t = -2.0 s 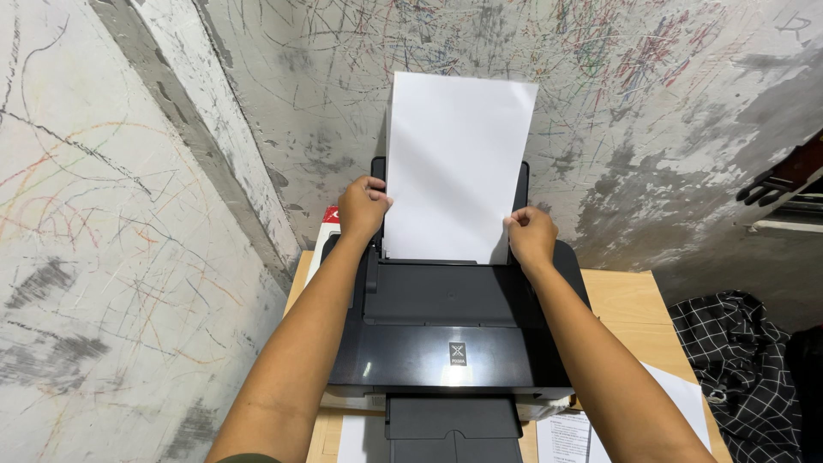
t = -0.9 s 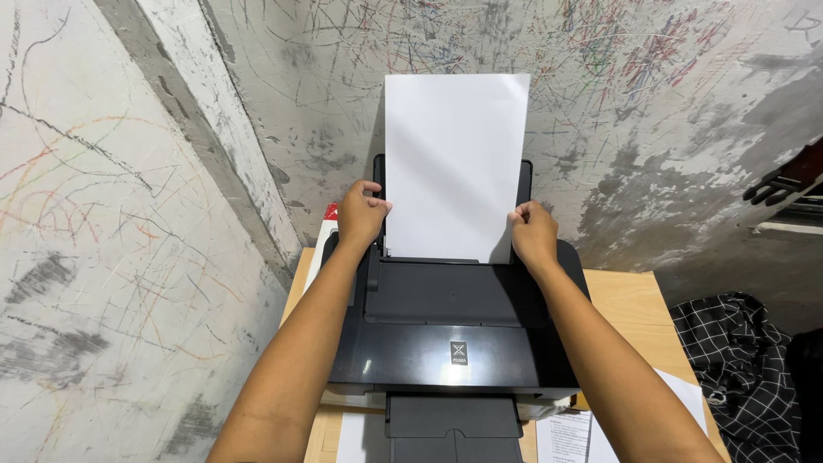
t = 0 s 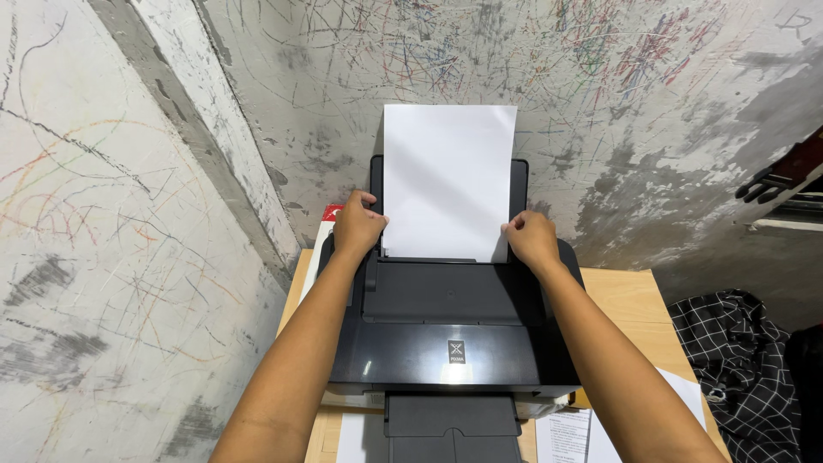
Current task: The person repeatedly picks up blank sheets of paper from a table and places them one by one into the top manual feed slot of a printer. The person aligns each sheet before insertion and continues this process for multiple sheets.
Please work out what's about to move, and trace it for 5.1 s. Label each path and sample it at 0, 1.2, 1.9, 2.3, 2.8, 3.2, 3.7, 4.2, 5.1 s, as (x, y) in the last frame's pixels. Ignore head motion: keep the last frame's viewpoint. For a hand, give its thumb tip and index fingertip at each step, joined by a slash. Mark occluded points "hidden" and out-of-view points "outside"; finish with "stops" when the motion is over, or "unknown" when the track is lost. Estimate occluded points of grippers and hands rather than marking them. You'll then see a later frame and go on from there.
blank white paper sheet: (682, 406) (682, 406) (682, 406) (682, 406) outside outside outside outside outside
left hand: (385, 219)/(372, 200) (440, 285)/(433, 263) (548, 374)/(530, 339) outside/(701, 418) outside/(617, 440) outside/(597, 450) outside/(613, 452) outside/(616, 452) outside
right hand: (503, 226)/(511, 231) (521, 322)/(543, 290) (620, 427)/(610, 392) (726, 439)/(672, 429) outside outside outside outside outside

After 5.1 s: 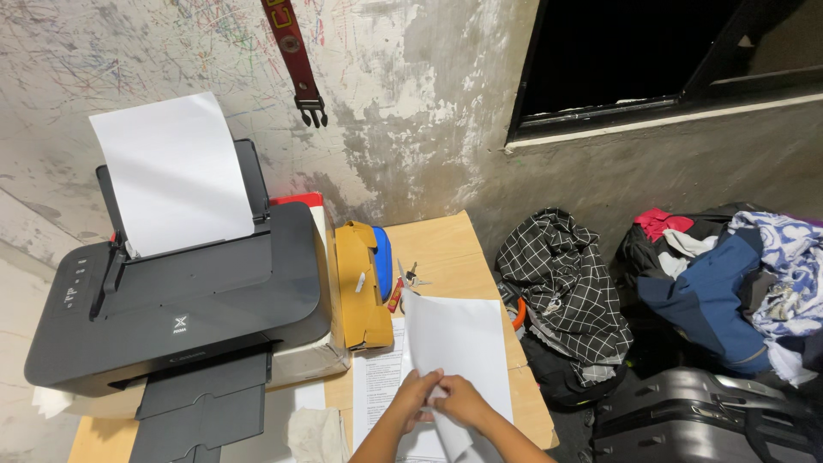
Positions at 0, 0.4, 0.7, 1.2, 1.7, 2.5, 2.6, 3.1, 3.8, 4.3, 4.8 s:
blank white paper sheet: (450, 363) (437, 350) (422, 324) (287, 234) (178, 171) (171, 151) (170, 152) (174, 157) (170, 160) (175, 163) (174, 170)
left hand: (436, 375)/(424, 376) (411, 368)/(419, 351) (391, 340)/(398, 328) (223, 285)/(230, 279) (111, 221)/(121, 215) (105, 198)/(104, 194) (106, 199)/(105, 196) (100, 196)/(98, 187) (102, 205)/(98, 195) (111, 216)/(104, 208) (115, 225)/(106, 214)
right hand: (430, 402)/(426, 392) (454, 369)/(461, 366) (446, 340)/(447, 338) (335, 245)/(339, 239) (219, 183)/(223, 178) (210, 166)/(212, 163) (210, 167)/(211, 165) (216, 173)/(215, 173) (211, 175)/(211, 174) (221, 184)/(229, 186) (215, 181)/(223, 187)

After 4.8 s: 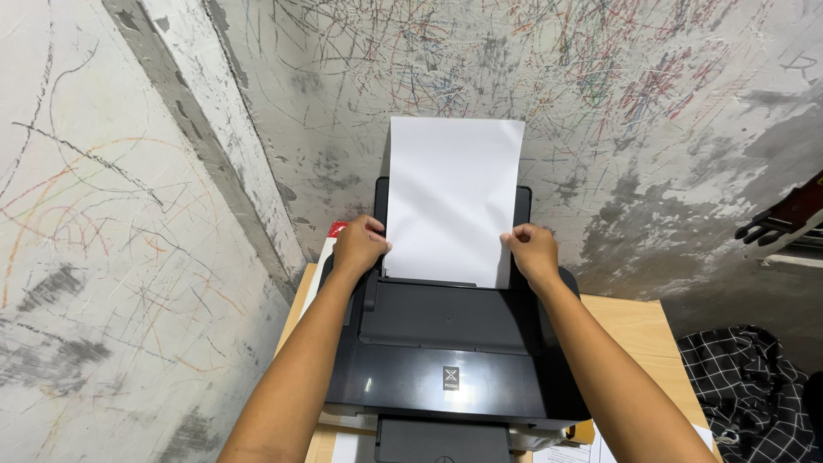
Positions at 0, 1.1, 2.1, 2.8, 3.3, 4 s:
left hand: (388, 246)/(379, 230) (389, 252)/(378, 230) (411, 236)/(393, 195) (421, 198)/(414, 160) (386, 251)/(356, 215) (400, 353)/(365, 325)
right hand: (503, 235)/(507, 242) (506, 244)/(515, 243) (477, 247)/(499, 213) (451, 196)/(460, 163) (504, 252)/(532, 221) (545, 376)/(560, 335)

